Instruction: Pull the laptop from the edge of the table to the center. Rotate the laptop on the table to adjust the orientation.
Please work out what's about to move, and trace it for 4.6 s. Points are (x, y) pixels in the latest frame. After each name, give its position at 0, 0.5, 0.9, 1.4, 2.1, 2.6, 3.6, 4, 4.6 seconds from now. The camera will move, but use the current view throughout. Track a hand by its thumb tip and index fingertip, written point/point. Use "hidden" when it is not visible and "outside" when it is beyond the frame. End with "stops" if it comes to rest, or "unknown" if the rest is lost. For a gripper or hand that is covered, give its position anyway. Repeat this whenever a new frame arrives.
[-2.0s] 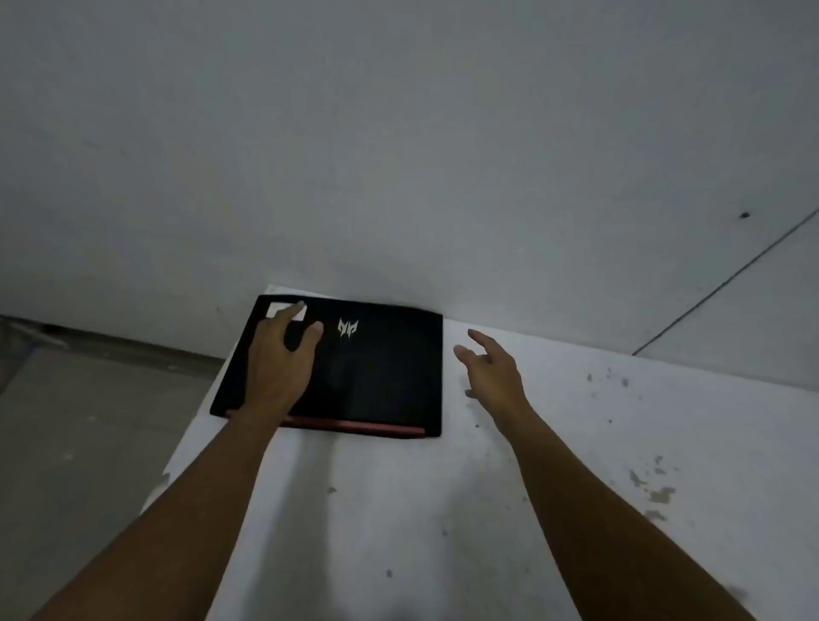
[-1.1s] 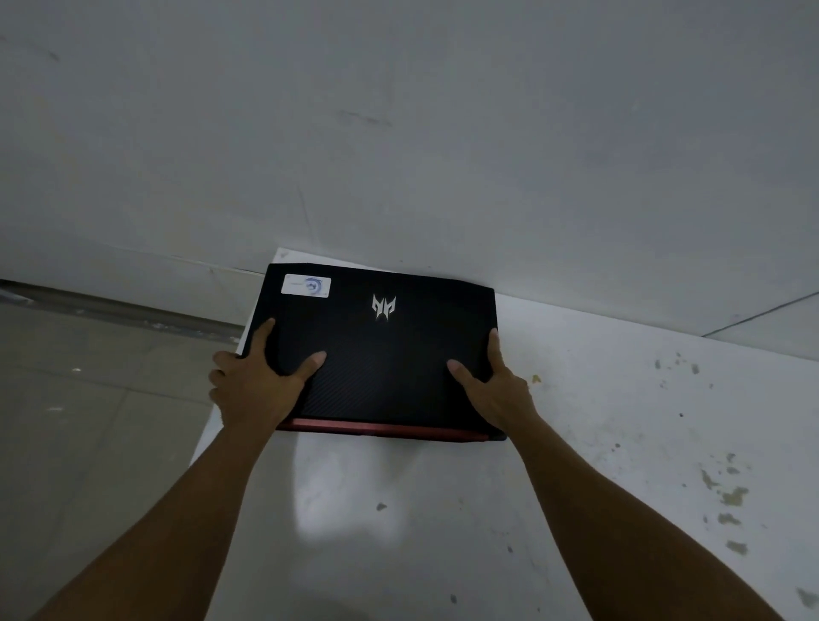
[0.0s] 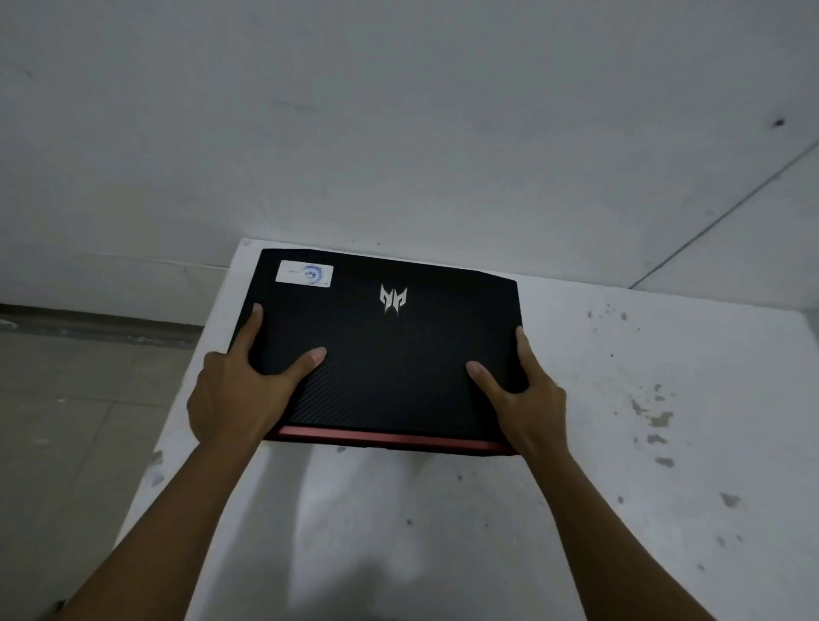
black laptop with red trim: (383, 352) (520, 461) (537, 506) (538, 579) outside outside outside outside outside
left hand: (324, 348)/(256, 303) (446, 460)/(359, 396) (462, 501)/(385, 440) (459, 561)/(396, 487) outside/(434, 548) outside/(435, 537) outside/(432, 545) outside/(478, 609) outside/(473, 600)
right hand: (475, 365)/(524, 328) (612, 469)/(655, 415) (624, 502)/(660, 451) (623, 542)/(655, 494) (669, 607)/(693, 558) (660, 593)/(678, 545) (652, 591)/(671, 537) outside outside/(645, 577)

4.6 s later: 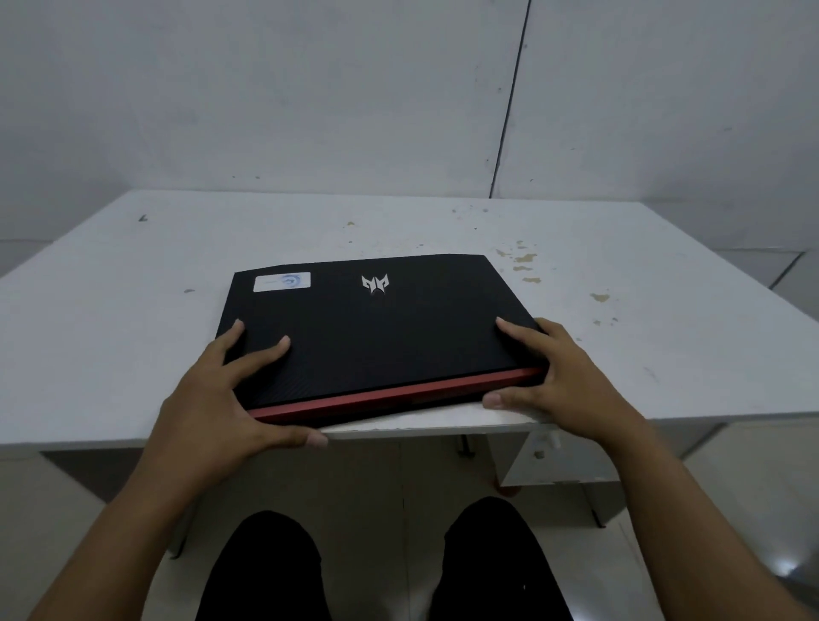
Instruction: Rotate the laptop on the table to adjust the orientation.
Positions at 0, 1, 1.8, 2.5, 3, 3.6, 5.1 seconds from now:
black laptop with red trim: (377, 334) (376, 333) (376, 338) (366, 337) (364, 331) (355, 331) (365, 320)
left hand: (326, 449)/(296, 333) (332, 281)/(308, 260) (321, 294)/(274, 282) (294, 301)/(263, 293) (294, 298)/(262, 292) (285, 299)/(281, 292) (350, 242)/(327, 238)
right hand: (487, 402)/(499, 318) (454, 332)/(503, 312) (461, 305)/(501, 285) (404, 306)/(449, 279) (390, 329)/(432, 297) (354, 366)/(396, 320) (408, 353)/(433, 327)

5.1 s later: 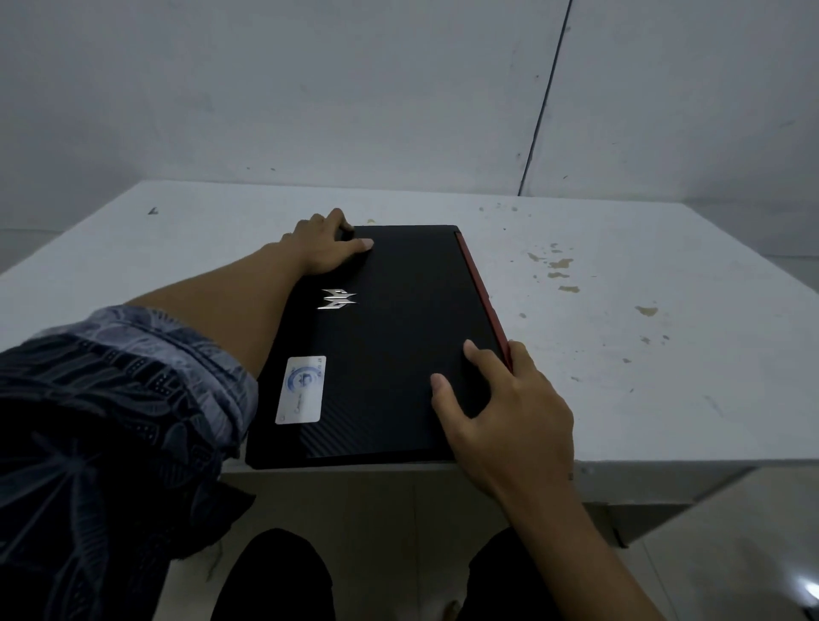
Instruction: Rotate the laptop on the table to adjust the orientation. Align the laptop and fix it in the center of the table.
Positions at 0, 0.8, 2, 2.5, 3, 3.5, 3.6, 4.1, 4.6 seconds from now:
black laptop with red trim: (386, 330) (401, 341) (414, 334) (414, 328) (418, 325) (418, 325) (418, 326) (419, 334) (416, 350)
left hand: (372, 243)/(346, 237) (345, 251)/(308, 250) (333, 260)/(299, 267) (321, 266)/(299, 257) (312, 287)/(275, 281) (319, 316)/(272, 304) (322, 330)/(285, 302) (322, 474)/(299, 325) (320, 497)/(295, 350)
right hand: (439, 376)/(465, 344) (518, 343)/(523, 328) (483, 357)/(507, 314) (453, 380)/(490, 340) (500, 358)/(507, 322) (531, 338)/(534, 312) (538, 342)/(544, 316) (524, 467)/(539, 328) (529, 482)/(547, 336)

